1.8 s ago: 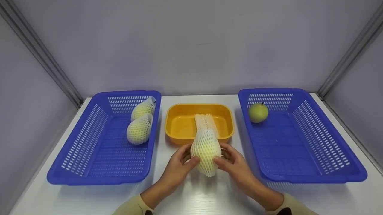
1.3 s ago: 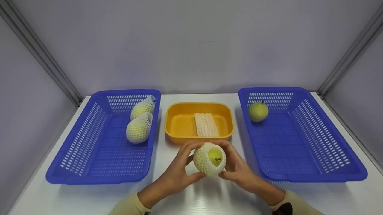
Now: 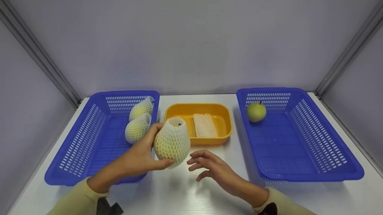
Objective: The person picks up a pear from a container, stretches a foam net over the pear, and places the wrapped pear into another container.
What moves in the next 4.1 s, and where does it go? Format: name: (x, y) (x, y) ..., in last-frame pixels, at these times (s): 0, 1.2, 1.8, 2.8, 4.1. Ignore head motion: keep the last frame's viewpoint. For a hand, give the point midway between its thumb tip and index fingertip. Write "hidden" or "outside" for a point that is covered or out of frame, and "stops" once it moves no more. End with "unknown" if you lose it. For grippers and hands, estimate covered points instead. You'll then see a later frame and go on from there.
pear wrapped in white foam net: (172, 144) (109, 97) (123, 109) (123, 111) (114, 109)
left hand: (174, 141) (111, 100) (122, 110) (121, 110) unknown
right hand: (194, 156) (146, 172) stops

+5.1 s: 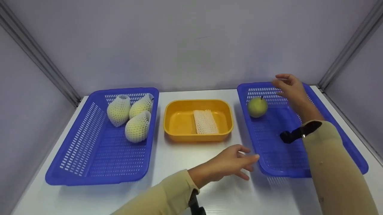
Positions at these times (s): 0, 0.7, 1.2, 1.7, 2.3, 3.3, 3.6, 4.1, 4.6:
yellow-green pear: (257, 107) (258, 107) (258, 107) (257, 106) (261, 99) (229, 129) (221, 129) (210, 156) (203, 169)
left hand: (255, 154) (263, 159) (266, 160) (267, 161) (257, 155) (227, 127) (220, 127) (209, 153) (202, 165)
right hand: (271, 78) (258, 103) (256, 105) (253, 107) (257, 99) (226, 127) (226, 125) (214, 152) (208, 165)

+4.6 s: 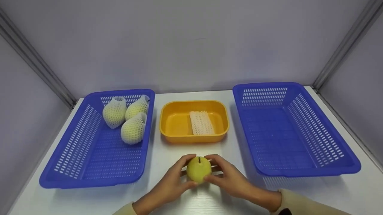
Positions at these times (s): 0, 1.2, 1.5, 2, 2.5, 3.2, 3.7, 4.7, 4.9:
white foam net sleeve: (202, 122) (202, 122) (202, 122) (202, 122) (202, 122) (199, 122) (199, 120) (199, 110) (199, 110)
left hand: (198, 166) (181, 141) (181, 138) stops
right hand: (204, 165) (203, 161) (203, 162) (211, 154) (206, 118) (206, 126) (209, 124) (212, 111) (211, 113)

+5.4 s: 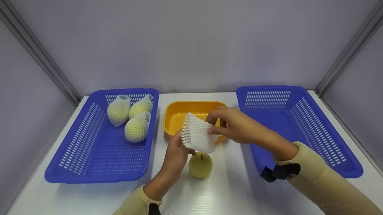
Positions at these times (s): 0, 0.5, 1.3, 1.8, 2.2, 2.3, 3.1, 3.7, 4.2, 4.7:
white foam net sleeve: (199, 134) (208, 146) (208, 151) (212, 153) (205, 156) (202, 155) (204, 151) (200, 160) stops
left hand: (195, 132) (203, 137) (201, 138) (202, 140) (199, 140) (200, 140) (190, 142) (190, 153) (192, 155) (200, 159)
right hand: (208, 129) (210, 133) (206, 134) (206, 135) (207, 135) (207, 135) (213, 142) (213, 153) (213, 151) (204, 159)

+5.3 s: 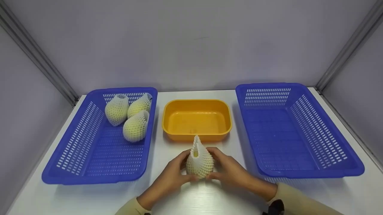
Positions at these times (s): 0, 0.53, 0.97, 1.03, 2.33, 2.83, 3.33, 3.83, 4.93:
yellow-green pear: (200, 164) (200, 164) (200, 164) (200, 164) (199, 147) stops
white foam net sleeve: (199, 159) (200, 159) (200, 161) (200, 161) (199, 144) stops
left hand: (198, 161) (199, 155) (198, 160) (198, 161) (195, 143) (194, 142) (189, 139) stops
right hand: (204, 162) (202, 157) (203, 161) (202, 161) (205, 145) (205, 144) (210, 142) stops

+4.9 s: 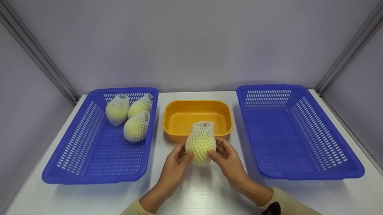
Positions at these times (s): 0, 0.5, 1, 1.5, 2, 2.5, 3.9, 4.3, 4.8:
yellow-green pear: (200, 146) (201, 144) (200, 144) (200, 146) (201, 146) (201, 148) (204, 156) (204, 153) (195, 152)
white foam net sleeve: (201, 144) (201, 142) (200, 142) (200, 144) (201, 144) (201, 145) (205, 156) (204, 152) (195, 149)
left hand: (191, 141) (192, 141) (190, 141) (188, 141) (191, 143) (193, 143) (199, 153) (198, 150) (196, 150)
right hand: (209, 143) (209, 143) (210, 143) (210, 142) (210, 143) (208, 143) (210, 154) (209, 150) (205, 146)

